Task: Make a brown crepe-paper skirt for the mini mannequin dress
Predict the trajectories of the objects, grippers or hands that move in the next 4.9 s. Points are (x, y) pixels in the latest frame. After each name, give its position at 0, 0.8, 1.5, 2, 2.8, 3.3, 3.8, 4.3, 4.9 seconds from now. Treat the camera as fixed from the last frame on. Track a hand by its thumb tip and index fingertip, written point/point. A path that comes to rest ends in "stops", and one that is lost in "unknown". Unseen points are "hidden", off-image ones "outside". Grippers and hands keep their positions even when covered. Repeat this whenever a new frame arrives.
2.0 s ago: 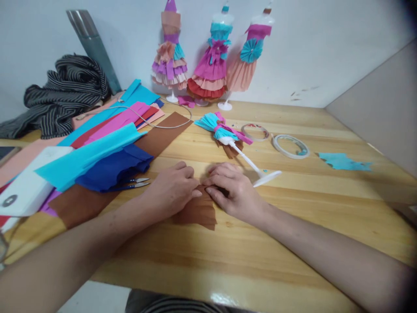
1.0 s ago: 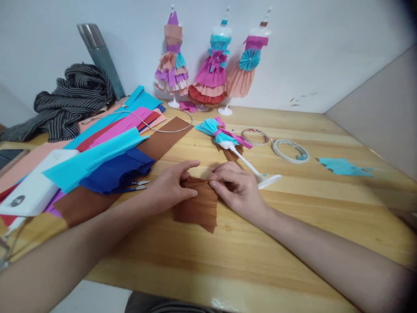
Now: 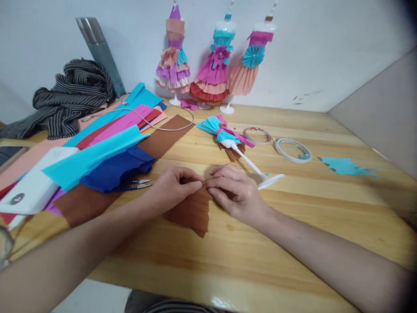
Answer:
small pleated brown crepe paper: (194, 208) (195, 210) (197, 208) (198, 207) (198, 199) (200, 192) (208, 188) (203, 176) (206, 184)
left hand: (202, 184)/(205, 183) (204, 185)/(204, 184) (208, 189)/(204, 187) (200, 186)/(203, 188) (194, 186)/(190, 191) (197, 179)/(199, 185) (202, 176)/(207, 183) (197, 165)/(200, 176) (197, 173)/(202, 179)
right hand: (211, 187)/(206, 189) (209, 189)/(204, 192) (209, 193)/(204, 192) (211, 190)/(206, 192) (230, 186)/(216, 168) (227, 172)/(225, 154) (210, 190)/(202, 180) (206, 186)/(201, 175) (212, 186)/(210, 185)

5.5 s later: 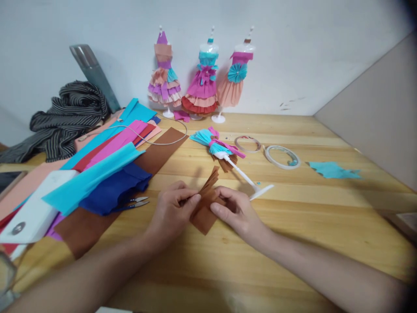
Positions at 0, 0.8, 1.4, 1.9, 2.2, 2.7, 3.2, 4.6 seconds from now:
small pleated brown crepe paper: (206, 203) (201, 225) (186, 201) (188, 203) (188, 200) (189, 206) (195, 200) (196, 199)
left hand: (199, 194)/(202, 203) (200, 206)/(196, 212) (184, 186)/(183, 191) (183, 187)/(184, 193) (181, 184)/(180, 190) (186, 189)/(185, 191) (197, 230)/(188, 229) (184, 220)/(181, 224)
right hand: (207, 204)/(211, 209) (201, 209)/(201, 206) (203, 220)/(198, 217) (205, 217)/(208, 224) (208, 217)/(207, 224) (202, 225)/(195, 223) (203, 224)/(198, 223) (206, 218)/(202, 218)

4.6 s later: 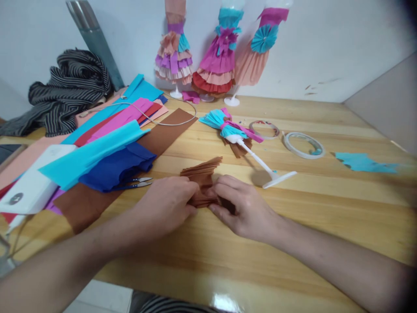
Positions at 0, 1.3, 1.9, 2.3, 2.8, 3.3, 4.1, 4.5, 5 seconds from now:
left hand: (190, 204)/(186, 207) (187, 198)/(185, 208) (189, 200)/(186, 204) (187, 201)/(185, 208) (187, 199)/(187, 205) (187, 197)/(187, 204) (184, 197)/(186, 197) (183, 190)/(183, 195) (179, 191)/(178, 195)
right hand: (214, 202)/(210, 202) (214, 201)/(218, 208) (215, 201)/(213, 204) (214, 200)/(211, 201) (217, 199)/(215, 204) stops

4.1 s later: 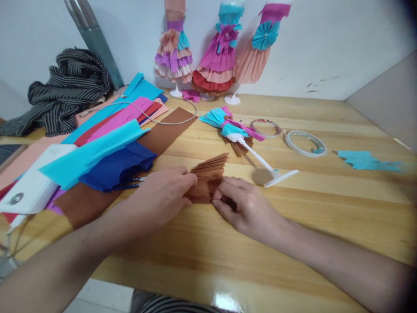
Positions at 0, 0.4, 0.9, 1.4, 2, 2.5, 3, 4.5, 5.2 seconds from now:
left hand: (184, 196)/(187, 196) (184, 190)/(183, 194) (179, 190)/(179, 194) (190, 191)/(191, 194) (192, 191)/(191, 199) (193, 190)/(193, 194) (194, 186)/(193, 191) (192, 182)/(195, 182) (191, 181)/(191, 188)
right hand: (218, 197)/(218, 204) (219, 196)/(219, 205) (217, 196)/(217, 203) (218, 196)/(217, 203) (221, 195)/(219, 202) (220, 193)/(216, 195) (219, 188)/(216, 192) (217, 185)/(211, 183) (218, 186)/(215, 189)

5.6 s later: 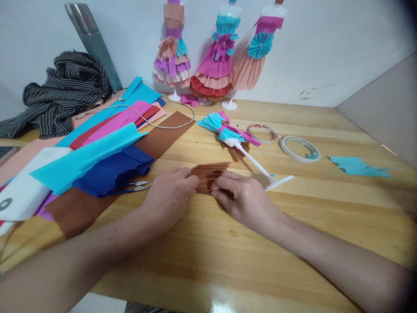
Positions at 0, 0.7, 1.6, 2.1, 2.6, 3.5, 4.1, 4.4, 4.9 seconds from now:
left hand: (191, 186)/(188, 195) (190, 185)/(194, 187) (192, 185)/(193, 188) (191, 184)/(194, 187) (192, 177)/(192, 182) (190, 173)/(191, 178) (192, 178)/(196, 168) (204, 181)/(204, 179) (202, 182)/(199, 189)
right hand: (217, 188)/(215, 196) (216, 189)/(212, 188) (215, 185)/(211, 184) (216, 185)/(213, 187) (216, 178)/(210, 169) (204, 183)/(199, 165) (211, 176)/(201, 171) (213, 176)/(205, 175) (210, 183)/(212, 188)

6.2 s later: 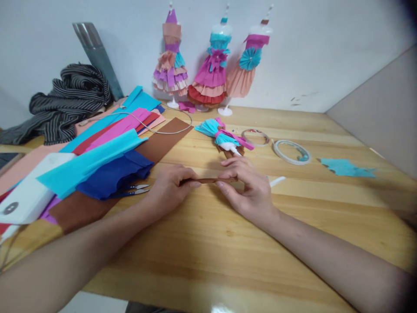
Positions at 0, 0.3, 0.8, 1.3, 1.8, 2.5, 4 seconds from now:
small pleated brown crepe paper: (206, 180) (212, 171) (220, 181) (224, 184) (217, 183) (220, 180) (203, 130)
mini mannequin with blue and pink bow dress: (229, 146) (229, 146) (229, 146) (229, 146) (229, 146) (229, 146) (221, 146)
left hand: (198, 181)/(199, 186) (201, 181)/(201, 184) (212, 192)/(205, 195) (213, 195)/(209, 199) (212, 183)/(210, 201) (214, 195)/(209, 210) (210, 132)/(208, 147)
right hand: (219, 181)/(221, 183) (242, 179)/(242, 170) (216, 199)/(210, 170) (211, 198)/(213, 190) (214, 193)/(214, 192) (206, 193)/(207, 191) (218, 166)/(228, 173)

